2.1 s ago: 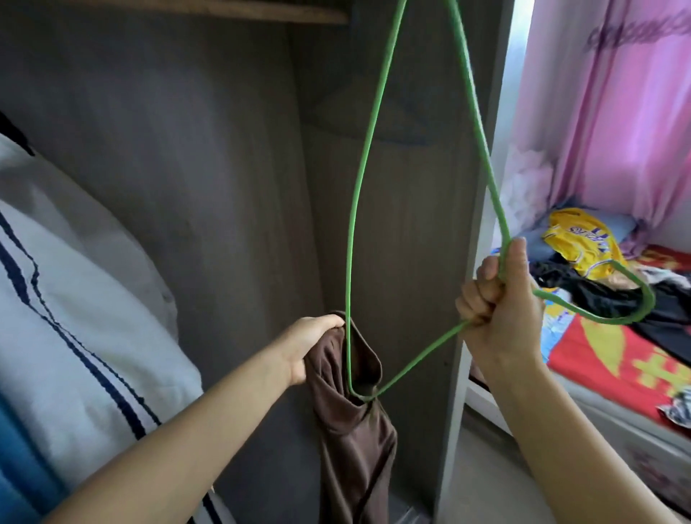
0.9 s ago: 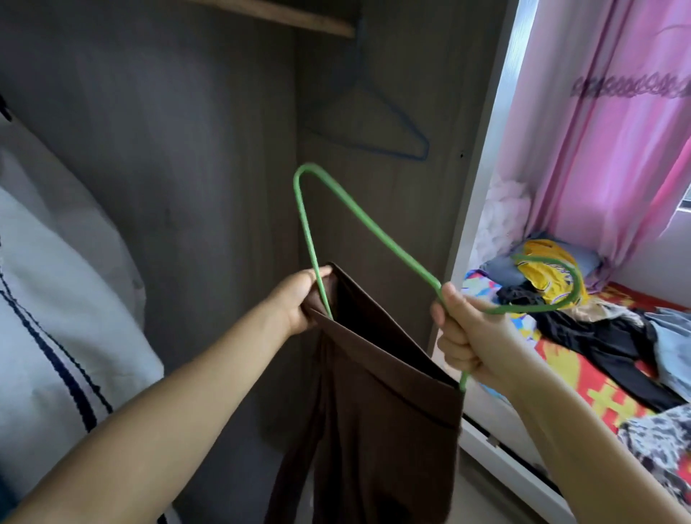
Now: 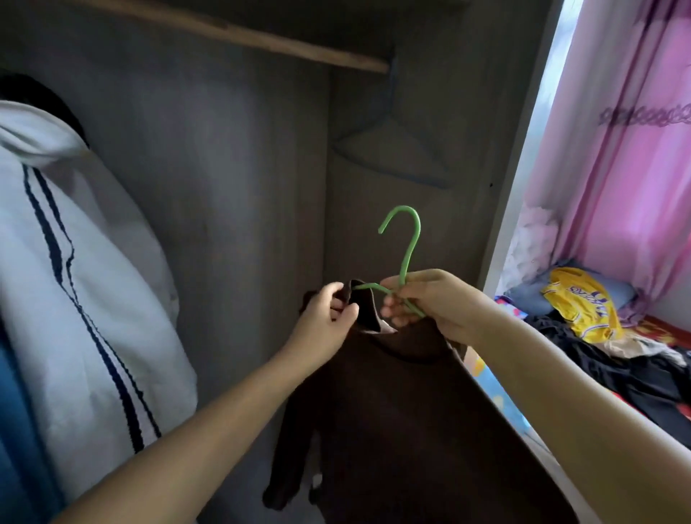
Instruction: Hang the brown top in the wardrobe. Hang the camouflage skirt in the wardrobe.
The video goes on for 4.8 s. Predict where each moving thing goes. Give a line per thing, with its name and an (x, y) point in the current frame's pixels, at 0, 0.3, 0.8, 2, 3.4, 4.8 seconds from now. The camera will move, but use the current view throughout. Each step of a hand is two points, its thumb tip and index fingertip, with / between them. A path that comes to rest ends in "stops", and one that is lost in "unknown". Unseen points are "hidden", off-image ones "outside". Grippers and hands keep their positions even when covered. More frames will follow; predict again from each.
green hanger: (401, 283) (258, 205) outside hidden hidden hidden
brown top: (416, 432) (349, 396) (219, 295) (108, 296) stops
left hand: (355, 304)/(344, 284) (372, 316)/(337, 273) (181, 180)/(173, 144) (383, 275)/(398, 238) outside outside
right hand: (389, 293)/(377, 288) (285, 239)/(274, 229) (132, 104)/(120, 98) (420, 269)/(420, 243) outside outside

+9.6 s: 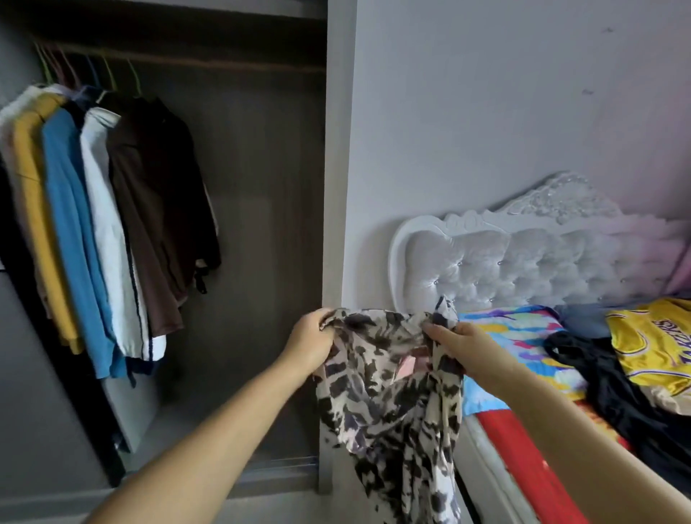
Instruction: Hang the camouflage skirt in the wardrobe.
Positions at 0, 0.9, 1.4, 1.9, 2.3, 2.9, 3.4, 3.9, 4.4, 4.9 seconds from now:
camouflage garment: (394, 405) (275, 343) (263, 258) (244, 219) (237, 199) (236, 211) (225, 232) (222, 268) (235, 293) (270, 361)
blue hanger: hidden hidden hidden (323, 102) (323, 102) (310, 85) (300, 186) (275, 197) (263, 234) (287, 295)
left hand: (327, 325)/(345, 320) (222, 236)/(225, 244) (216, 183)/(221, 195) (249, 162)/(255, 168) (253, 153)/(261, 161) (251, 169)/(251, 175) (251, 188)/(254, 191) (263, 222)/(257, 225) (269, 219)/(276, 228) (263, 259)/(263, 263)
right hand: (420, 323)/(428, 350) (362, 255)/(353, 260) (296, 226)/(293, 228) (284, 196)/(288, 200) (324, 128)/(330, 107) (317, 119)/(321, 117) (293, 190)/(300, 187) (280, 187)/(269, 190) (276, 221)/(252, 227) (292, 291)/(295, 313)

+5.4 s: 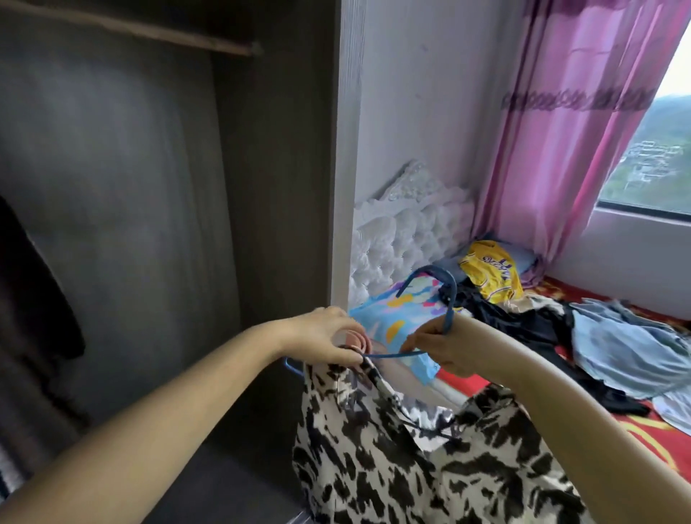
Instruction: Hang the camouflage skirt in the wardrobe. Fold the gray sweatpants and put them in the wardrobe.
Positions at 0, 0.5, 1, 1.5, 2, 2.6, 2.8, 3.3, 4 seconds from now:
camouflage garment: (416, 459) (391, 446) (350, 424) (309, 348) (46, 202) outside outside outside hidden
blue hanger: (421, 350) (427, 311) (366, 272) (248, 185) outside outside outside hidden hidden
left hand: (362, 356)/(367, 341) (352, 323)/(353, 325) (303, 292)/(297, 299) (214, 231)/(206, 220) (125, 168)/(66, 145) outside outside (243, 242)/(243, 206) (485, 459)/(485, 446)
right hand: (407, 339)/(419, 356) (476, 362)/(492, 383) (430, 341)/(430, 349) (342, 227)/(336, 241) (46, 63)/outside outside outside (296, 230)/(292, 217) outside

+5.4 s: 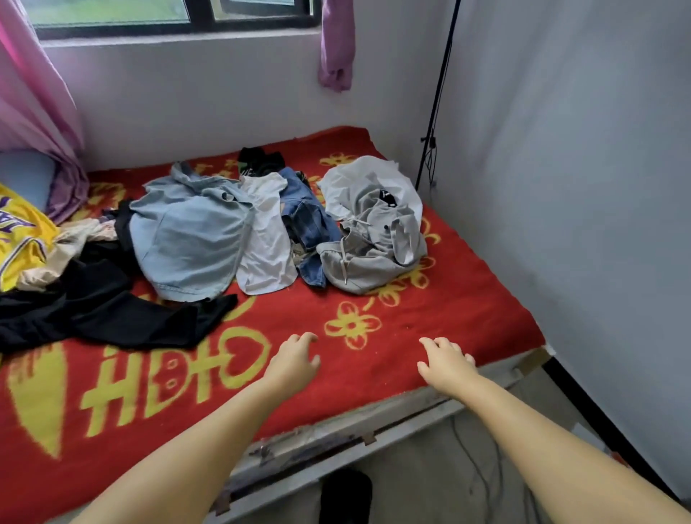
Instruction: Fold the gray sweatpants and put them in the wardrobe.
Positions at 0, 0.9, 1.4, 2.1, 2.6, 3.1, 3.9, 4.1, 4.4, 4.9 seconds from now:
gray sweatpants: (369, 246) (369, 246) (379, 236) (348, 224) (231, 247) (233, 219) (301, 220) (300, 221) (308, 229) (277, 235)
left hand: (319, 351)/(316, 336) (338, 252)/(335, 248) (335, 265)/(329, 257) (291, 254)/(295, 238) (126, 165)/(131, 128) (93, 200)/(114, 159) (234, 156)/(232, 159) (180, 154)/(175, 147) (279, 239)/(286, 203) (125, 171)/(150, 179)
right hand: (418, 359)/(421, 337) (380, 243)/(376, 239) (369, 251)/(363, 252) (348, 235)/(346, 233) (250, 253)/(240, 238) (253, 126)/(261, 127) (296, 127)/(300, 132) (297, 131)/(302, 146) (286, 114)/(291, 123) (308, 173)/(314, 158)

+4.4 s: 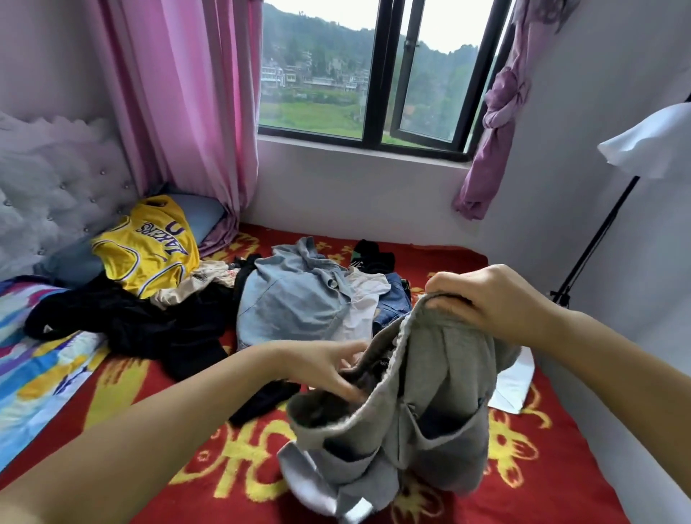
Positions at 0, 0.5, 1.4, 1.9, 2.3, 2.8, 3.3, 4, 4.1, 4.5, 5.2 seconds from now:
gray sweatpants: (405, 416) (367, 392) (341, 387) (269, 380) (310, 410) (351, 439) (345, 478) (382, 454) (404, 454) (406, 470) (375, 472)
left hand: (367, 403)/(388, 357) (262, 285)/(278, 290) (273, 282)/(268, 276) (125, 280)/(127, 278) unknown
right hand: (428, 297)/(427, 297) (423, 335)/(435, 318) (435, 324)/(430, 324) (293, 249)/(296, 249) unknown

